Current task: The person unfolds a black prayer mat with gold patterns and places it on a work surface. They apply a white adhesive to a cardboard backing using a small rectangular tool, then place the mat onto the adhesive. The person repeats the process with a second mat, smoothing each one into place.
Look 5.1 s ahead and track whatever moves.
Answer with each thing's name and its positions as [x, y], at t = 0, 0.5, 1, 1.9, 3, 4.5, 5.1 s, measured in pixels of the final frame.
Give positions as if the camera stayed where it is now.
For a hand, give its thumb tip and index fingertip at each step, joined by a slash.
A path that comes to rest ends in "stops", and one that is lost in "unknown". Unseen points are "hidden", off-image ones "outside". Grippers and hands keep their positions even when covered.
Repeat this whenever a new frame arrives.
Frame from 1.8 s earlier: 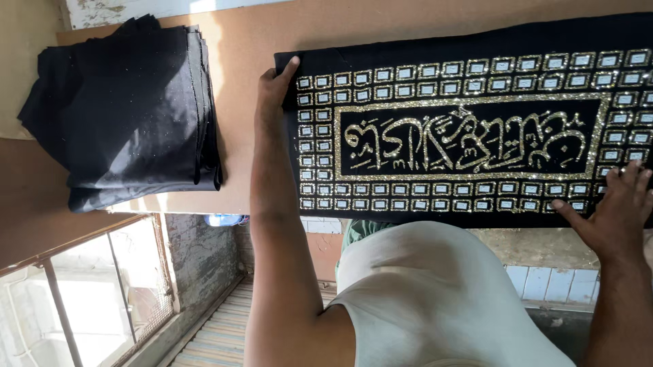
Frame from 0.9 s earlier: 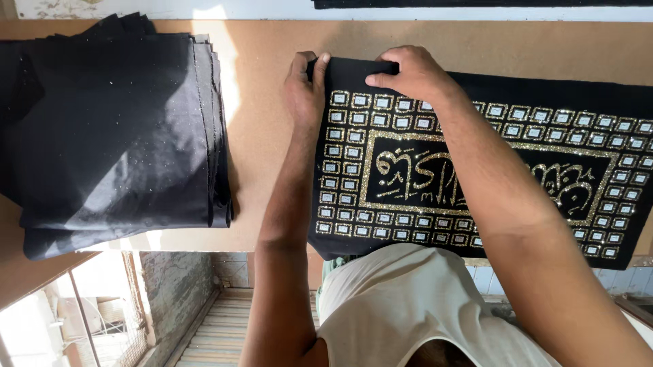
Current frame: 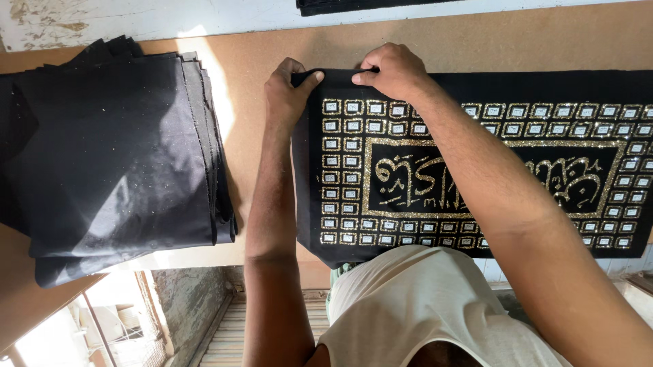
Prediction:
black mat with gold calligraphy: [486, 173] [484, 173] [479, 172] [482, 168] [478, 172] [467, 191] [470, 185]
left hand: [319, 74]/[304, 78] [312, 96]/[273, 84] [377, 132]/[336, 90] [372, 129]/[332, 83] [367, 129]/[319, 83] [353, 270]/[304, 230] [337, 274]/[292, 230]
right hand: [355, 82]/[364, 78] [385, 56]/[389, 54] [475, 90]/[520, 57] [482, 92]/[537, 59] [611, 99]/outside [587, 264]/[631, 206] [566, 252]/[612, 205]

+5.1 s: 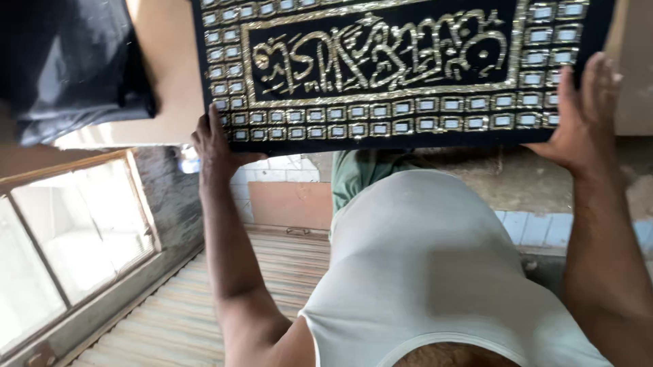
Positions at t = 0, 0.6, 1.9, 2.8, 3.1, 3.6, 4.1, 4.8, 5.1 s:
black mat with gold calligraphy: [383, 53] [384, 52] [385, 60] [404, 50] [398, 49] [378, 48] [360, 52] [372, 52] [366, 67]
left hand: [265, 161]/[210, 107] [272, 171]/[206, 123] [201, 151]/[220, 163] [284, 89]/[248, 77] [327, 95]/[276, 65] [271, 106]/[239, 87] [267, 106]/[223, 99] [328, 21]/outside [268, 30]/outside
right hand: [514, 141]/[568, 70] [517, 140]/[576, 68] [542, 111]/[596, 77] [550, 100]/[608, 69] [552, 101]/[610, 71] [527, 85]/[595, 57] [522, 87]/[588, 59] [366, 36]/outside outside

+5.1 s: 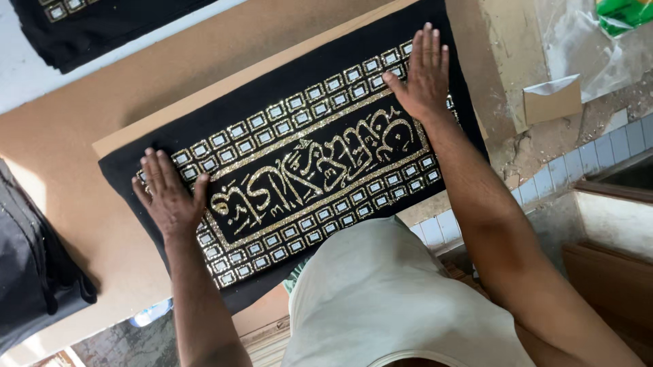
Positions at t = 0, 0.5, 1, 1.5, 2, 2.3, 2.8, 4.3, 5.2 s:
black mat with gold calligraphy: [306, 168] [304, 164] [297, 164] [293, 141] [289, 125] [285, 124] [302, 137] outside outside
large brown backing board: [255, 71] [255, 71] [255, 71] [255, 71] [255, 71] [255, 71] [255, 71] [255, 71] [335, 129]
left hand: [206, 172]/[159, 151] [189, 170]/[138, 155] [184, 170]/[132, 158] [192, 270]/[155, 278] [162, 277]/[177, 266] [157, 275]/[165, 271] [173, 294]/[168, 290] [69, 64]/[64, 66] [170, 181]/[95, 171]
right hand: [384, 72]/[421, 28] [398, 67]/[442, 34] [434, 162]/[478, 132] [423, 154]/[462, 122] [456, 130]/[469, 119] [459, 130]/[464, 124] [515, 140]/[504, 123] outside [453, 23]/outside

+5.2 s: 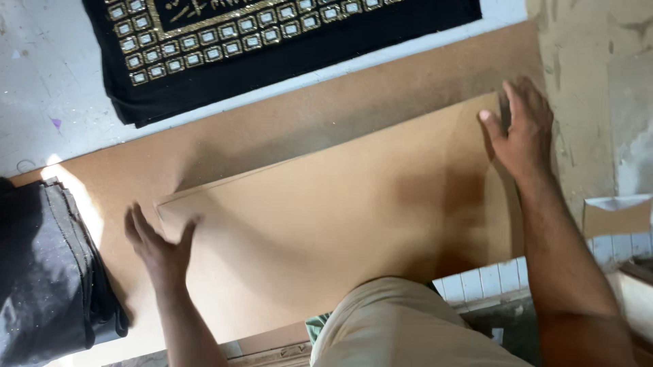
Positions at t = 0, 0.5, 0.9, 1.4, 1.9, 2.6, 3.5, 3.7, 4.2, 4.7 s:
large brown backing board: [347, 219] [343, 199] [341, 199] [340, 213] [378, 219] stops
small rectangular cardboard glue spreader: [617, 216] [617, 216] [617, 216] [617, 216] [622, 213] outside outside outside outside outside
left hand: [196, 220]/[135, 209] [222, 316]/[192, 307] [220, 312]/[199, 308] [224, 307]/[199, 302] [268, 257]/[225, 241] outside outside outside outside [568, 167]/[553, 157]
right hand: [484, 114]/[512, 84] [503, 253]/[516, 223] [496, 243]/[511, 224] [520, 240]/[533, 223] [586, 216]/[592, 217] outside outside outside outside outside

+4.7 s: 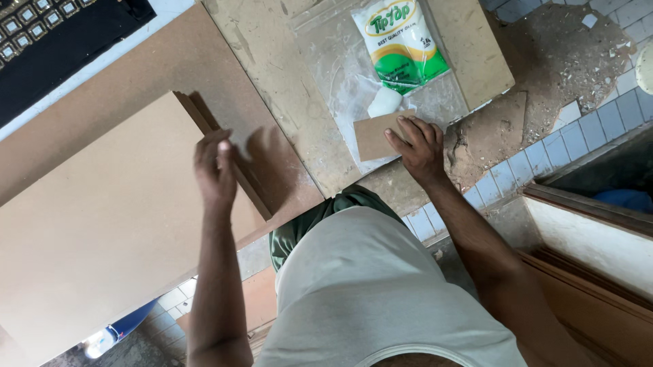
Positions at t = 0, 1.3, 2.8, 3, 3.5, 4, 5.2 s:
large brown backing board: [92, 224] [132, 211] [73, 275] [65, 278] [73, 275] [89, 259] outside
small rectangular cardboard glue spreader: [384, 136] [174, 256] [47, 353] [44, 322] [0, 363] [85, 347] [251, 311]
left hand: [225, 141]/[230, 133] [18, 307]/[10, 306] [21, 300]/[18, 301] [18, 302]/[14, 303] [26, 297]/[18, 299] [14, 284]/[19, 283] outside
right hand: [404, 138]/[390, 131] [205, 261]/[186, 252] [82, 344]/[74, 337] [76, 330]/[72, 324] [39, 357]/[38, 351] [107, 351]/[115, 338] [260, 326]/[265, 301]

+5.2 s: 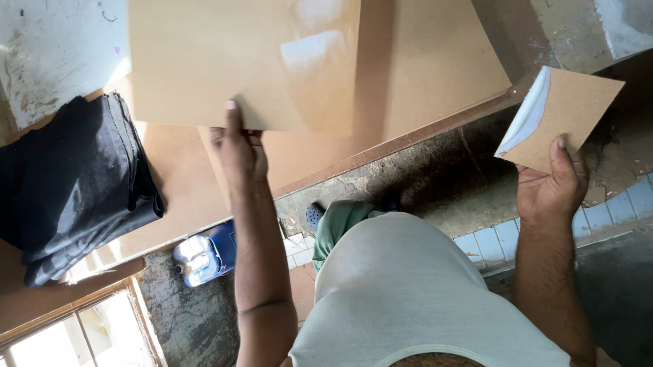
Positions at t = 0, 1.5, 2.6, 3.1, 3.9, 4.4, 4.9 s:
large brown backing board: [245, 51] [314, 103] [324, 105] [345, 129] [334, 97] [331, 108] [331, 114]
small rectangular cardboard glue spreader: [558, 118] [387, 149] [415, 193] [541, 158] [498, 64] [443, 118] [419, 100]
left hand: [233, 107]/[232, 102] [281, 146]/[273, 122] [308, 173]/[313, 152] [264, 224]/[231, 166] [254, 212]/[220, 192] stops
right hand: [560, 141]/[563, 120] [397, 167]/[396, 155] [416, 208]/[415, 198] [541, 171]/[545, 154] [506, 72]/[505, 62] [455, 133]/[448, 121] [426, 127]/[426, 128]

